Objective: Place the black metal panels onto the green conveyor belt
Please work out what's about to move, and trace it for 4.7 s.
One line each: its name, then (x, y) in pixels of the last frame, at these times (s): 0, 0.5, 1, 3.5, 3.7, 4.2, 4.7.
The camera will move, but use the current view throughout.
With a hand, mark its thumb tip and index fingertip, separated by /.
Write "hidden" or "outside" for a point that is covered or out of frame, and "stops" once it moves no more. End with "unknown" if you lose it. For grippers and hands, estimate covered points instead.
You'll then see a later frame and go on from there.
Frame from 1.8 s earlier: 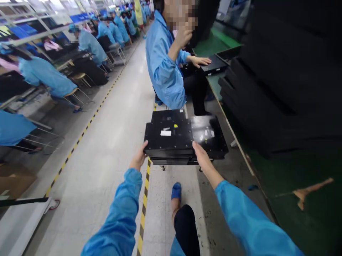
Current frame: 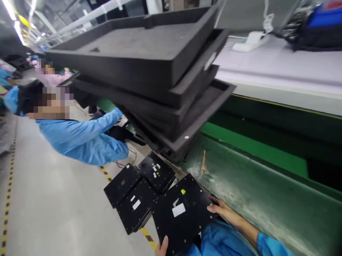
stack of black metal panels: (181, 215) (211, 172) (216, 171) (218, 170) hidden hidden hidden
black metal cover panel with yellow sticker: (181, 213) (190, 175) (188, 172) hidden (188, 166) (186, 167) (183, 160)
black metal frame with cutouts: hidden hidden hidden (294, 215) (288, 213) (277, 211) (274, 211)
glossy black screen panel: hidden outside outside outside outside outside (314, 149)
left hand: (166, 231)/(167, 227) (202, 192)/(203, 191) (202, 177)/(193, 168) unknown
right hand: (210, 207)/(206, 199) (227, 162)/(226, 161) (231, 167)/(225, 170) (305, 209)/(294, 206) (313, 213)/(301, 213) (305, 221)/(303, 220) (303, 231)/(304, 235)

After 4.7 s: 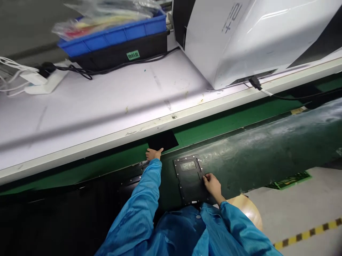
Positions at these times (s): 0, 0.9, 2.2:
black metal frame with cutouts: (191, 180) (203, 206) (203, 206)
glossy black screen panel: (163, 142) (222, 216) (199, 189)
left hand: (162, 150)/(149, 151) (190, 208)/(184, 206) unknown
right hand: (205, 178)/(206, 179) (190, 177)/(189, 176) (191, 175)/(192, 173)

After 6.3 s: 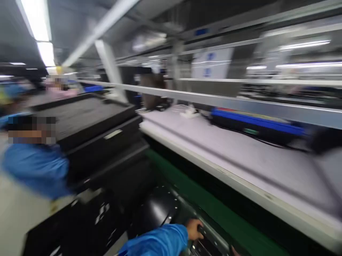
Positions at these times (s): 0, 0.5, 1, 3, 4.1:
black metal cover panel with yellow sticker: (155, 210) (155, 210) (155, 210) outside outside
black metal frame with cutouts: (207, 245) (207, 249) (206, 253) hidden hidden

